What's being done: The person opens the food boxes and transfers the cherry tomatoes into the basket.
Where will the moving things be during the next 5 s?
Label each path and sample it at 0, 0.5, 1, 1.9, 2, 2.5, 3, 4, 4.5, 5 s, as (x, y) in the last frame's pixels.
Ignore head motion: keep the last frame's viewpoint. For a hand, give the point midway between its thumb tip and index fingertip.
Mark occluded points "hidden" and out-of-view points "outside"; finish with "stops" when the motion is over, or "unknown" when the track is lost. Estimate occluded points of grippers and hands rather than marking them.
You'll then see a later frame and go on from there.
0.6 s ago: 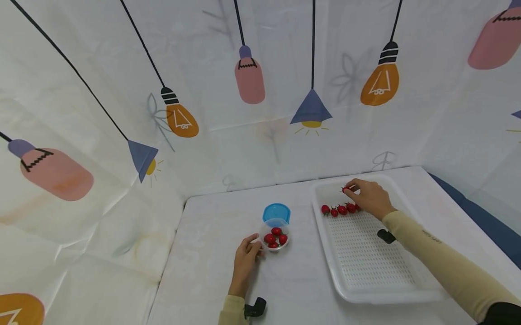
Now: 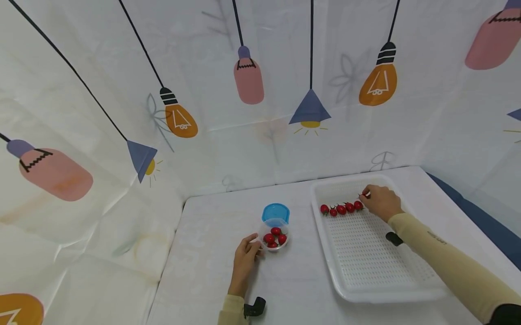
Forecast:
right hand: (366, 199) (372, 206) (370, 205) (330, 200) (324, 201) (298, 206) (284, 217) (268, 230) (269, 242) (271, 244)

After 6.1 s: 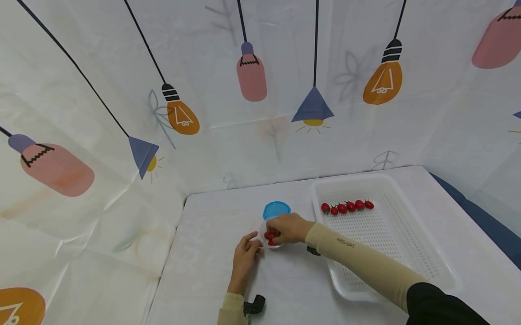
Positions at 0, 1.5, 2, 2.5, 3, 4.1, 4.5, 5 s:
red cherry tomato: hidden (283, 204) (299, 190) (315, 191) (326, 207) (329, 220) stops
right hand: (272, 241) (282, 208) (299, 194) (315, 194) (328, 212) (329, 226) (329, 224) (326, 208)

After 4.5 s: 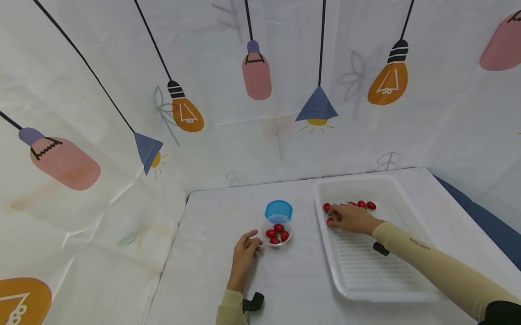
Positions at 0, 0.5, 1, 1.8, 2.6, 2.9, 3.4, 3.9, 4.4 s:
right hand: (332, 224) (328, 208) (315, 198) (284, 199) (267, 220) (267, 228) (268, 237) (272, 238) (273, 239)

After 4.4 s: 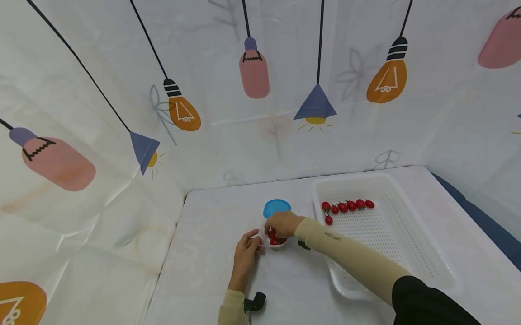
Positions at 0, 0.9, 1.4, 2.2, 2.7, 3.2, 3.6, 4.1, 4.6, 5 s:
red cherry tomato: (271, 234) (271, 234) (271, 233) (270, 234) (272, 229) (281, 214) (292, 199) (306, 191) (333, 200) (341, 208)
right hand: (271, 239) (271, 238) (271, 238) (270, 238) (271, 235) (279, 220) (292, 205) (308, 196) (335, 204) (338, 215)

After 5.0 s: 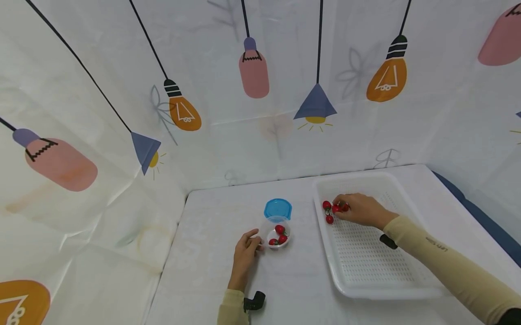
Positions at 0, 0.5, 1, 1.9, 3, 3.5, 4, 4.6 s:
red cherry tomato: (342, 207) (337, 214) stops
right hand: (339, 214) (339, 220) (339, 222) (332, 206) (285, 210) (273, 222) (271, 236) (273, 247)

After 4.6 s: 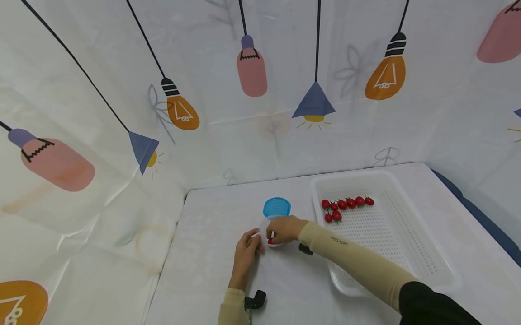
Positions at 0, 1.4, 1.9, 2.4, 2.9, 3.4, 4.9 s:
red cherry tomato: (271, 241) (269, 239) (268, 237) (266, 223) (280, 207) (313, 204) (344, 214)
right hand: (271, 246) (269, 245) (268, 243) (264, 228) (279, 211) (313, 209) (348, 218)

